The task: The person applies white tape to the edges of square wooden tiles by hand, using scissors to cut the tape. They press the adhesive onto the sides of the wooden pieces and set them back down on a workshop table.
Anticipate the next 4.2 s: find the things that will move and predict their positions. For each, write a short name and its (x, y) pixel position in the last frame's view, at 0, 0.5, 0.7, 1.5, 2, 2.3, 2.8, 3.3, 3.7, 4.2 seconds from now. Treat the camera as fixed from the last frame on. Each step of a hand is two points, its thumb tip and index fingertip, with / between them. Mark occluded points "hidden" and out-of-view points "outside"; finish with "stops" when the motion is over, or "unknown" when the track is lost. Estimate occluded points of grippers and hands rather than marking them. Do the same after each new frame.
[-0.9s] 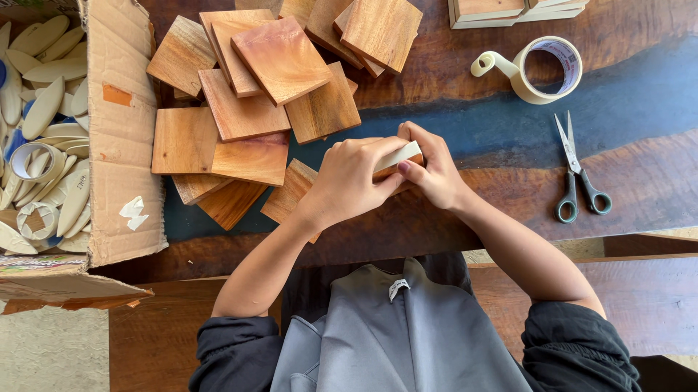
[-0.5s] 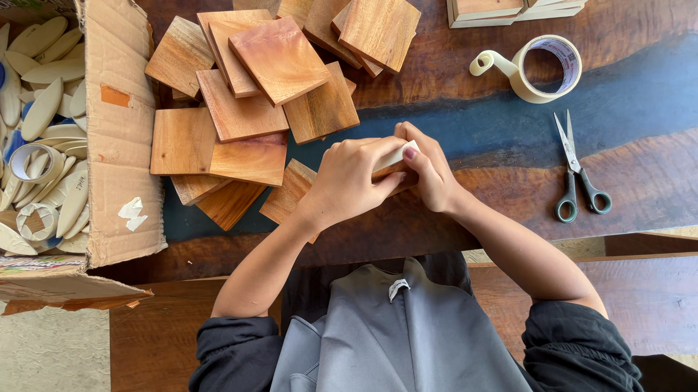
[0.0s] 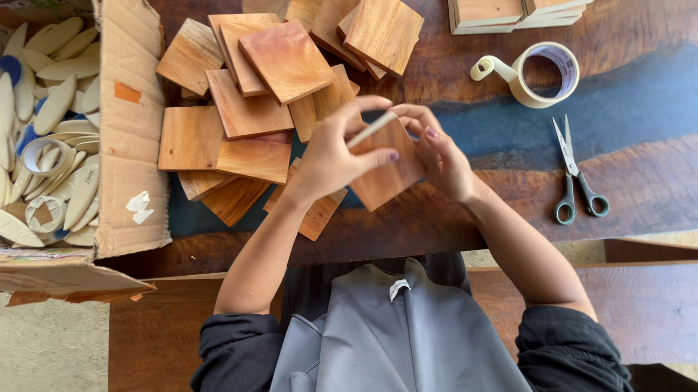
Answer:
square wooden tile with white-taped edges: (384, 162) (403, 112) (404, 113) (404, 116) (401, 124) (402, 118) (417, 106) (415, 104) (413, 105) (403, 97)
left hand: (398, 157)/(394, 102) (393, 137)/(369, 69) (396, 137)/(370, 68) (379, 129)/(374, 78) (358, 109)/(357, 110) (348, 108)/(358, 106) (388, 134)/(380, 76) (396, 149)/(380, 75) (393, 136)/(377, 73) (396, 124)/(385, 88)
right hand: (427, 130)/(392, 107) (434, 114)/(459, 65) (434, 116)/(454, 68) (433, 118)/(462, 76) (432, 123)/(459, 76) (434, 117)/(462, 78) (447, 108)/(473, 72) (445, 108)/(469, 73) (441, 109)/(468, 75) (472, 95)/(451, 88)

